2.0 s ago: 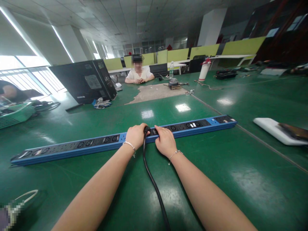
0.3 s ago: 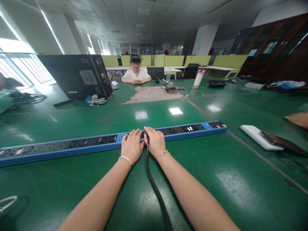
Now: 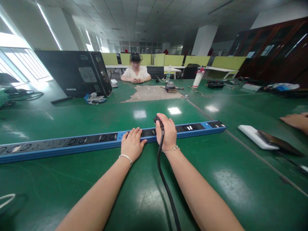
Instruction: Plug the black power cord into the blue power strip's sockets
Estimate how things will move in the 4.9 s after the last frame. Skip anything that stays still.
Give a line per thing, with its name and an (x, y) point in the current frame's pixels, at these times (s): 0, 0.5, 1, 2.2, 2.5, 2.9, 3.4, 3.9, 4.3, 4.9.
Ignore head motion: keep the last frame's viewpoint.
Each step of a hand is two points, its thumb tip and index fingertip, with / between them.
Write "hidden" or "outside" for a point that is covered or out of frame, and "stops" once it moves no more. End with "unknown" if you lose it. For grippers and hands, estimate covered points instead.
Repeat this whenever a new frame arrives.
black power cord: (161, 172) (196, 172) (191, 172) (218, 170) (215, 168) (215, 169) (226, 168) (222, 167) (222, 167) (219, 168)
right hand: (159, 123)/(157, 117) (181, 126)/(179, 122) (180, 129)/(177, 125) (204, 124)/(203, 121) (202, 126)/(200, 122) (202, 125)/(201, 122) (211, 124)/(209, 120) (209, 126)/(207, 122) (210, 124)/(208, 121) (204, 124)/(202, 121)

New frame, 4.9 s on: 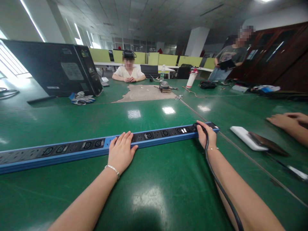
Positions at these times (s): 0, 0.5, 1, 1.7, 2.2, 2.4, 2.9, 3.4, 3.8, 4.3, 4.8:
black power cord: (212, 172) (211, 174) (196, 175) (184, 178) (174, 179) (168, 180) (151, 181) (142, 184) (143, 186) (143, 188) (124, 192)
left hand: (135, 145)/(134, 134) (135, 144)/(133, 134) (135, 145)/(133, 134) (135, 145)/(133, 134) (135, 145)/(133, 134) (136, 144)/(134, 134) (136, 145)/(134, 134) (134, 144)/(134, 134) (135, 145)/(134, 134) (107, 149)/(104, 137) (105, 149)/(103, 138)
right hand: (198, 127)/(196, 123) (197, 127)/(196, 123) (178, 129)/(176, 125) (174, 132)/(171, 127) (160, 133)/(158, 128) (152, 134)/(150, 129) (142, 132)/(140, 127) (136, 136)/(134, 131) (139, 137)/(136, 131) (138, 138)/(136, 131) (114, 138)/(113, 133)

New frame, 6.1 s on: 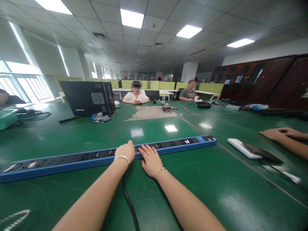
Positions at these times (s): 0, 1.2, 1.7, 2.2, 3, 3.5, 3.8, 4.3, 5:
black power cord: (125, 186) (122, 184) (76, 213) (89, 208) (87, 205) (90, 202) (89, 199) (100, 198) (118, 205)
left hand: (130, 147)/(131, 147) (128, 128)/(122, 128) (96, 147)/(91, 148) (106, 147)/(101, 148) (105, 148)/(99, 150) (106, 150)/(102, 151) (106, 149)/(102, 151) (110, 135)/(105, 137) (131, 144)/(126, 143)
right hand: (142, 160)/(138, 148) (142, 160)/(138, 149) (143, 159)/(139, 149) (143, 159)/(138, 149) (143, 158)/(139, 149) (143, 157)/(139, 148) (158, 152)/(157, 143) (162, 155)/(159, 145) (163, 154)/(159, 145)

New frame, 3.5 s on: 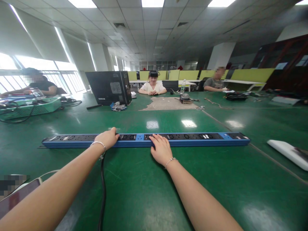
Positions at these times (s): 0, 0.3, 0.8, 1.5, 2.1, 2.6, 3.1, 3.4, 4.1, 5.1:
black power cord: (103, 176) (102, 174) (110, 175) (125, 185) (131, 198) (131, 198) (149, 186) (153, 184) (157, 184) (158, 175)
left hand: (118, 135)/(115, 135) (118, 134)/(115, 135) (121, 121)/(117, 123) (141, 132)/(137, 131) (142, 135)/(139, 132) (142, 135)/(139, 133) (160, 131)/(157, 134) (164, 134)/(161, 140) (167, 135)/(164, 133) (160, 133)/(156, 136)
right hand: (152, 147)/(149, 137) (169, 143)/(169, 134) (173, 148)/(171, 136) stops

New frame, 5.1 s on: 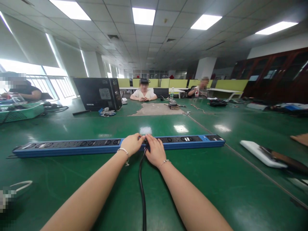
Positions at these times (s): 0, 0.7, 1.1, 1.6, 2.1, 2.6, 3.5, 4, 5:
black power cord: (141, 180) (142, 174) (143, 176) (144, 175) (145, 178) (167, 175) (189, 183) (207, 182) (217, 182)
left hand: (144, 137)/(141, 140) (136, 144)/(136, 139) (137, 144)/(136, 139) (139, 146)/(137, 139) stops
right hand: (147, 148)/(146, 135) (145, 140)/(145, 136) (145, 139)/(148, 135) (146, 139)/(147, 136) (148, 137)/(149, 135) (164, 129)/(162, 125) (178, 138)/(179, 134) (202, 132)/(200, 129) (200, 137)/(199, 135)

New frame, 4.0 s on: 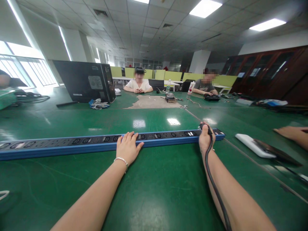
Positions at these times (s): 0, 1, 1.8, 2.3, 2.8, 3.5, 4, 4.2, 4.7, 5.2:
black power cord: (209, 175) (216, 173) (226, 174) (228, 174) (229, 174) (220, 178) (218, 175) (205, 174) (201, 174) (200, 174)
right hand: (206, 126)/(203, 123) (201, 131)/(200, 129) (210, 129)/(208, 128) unknown

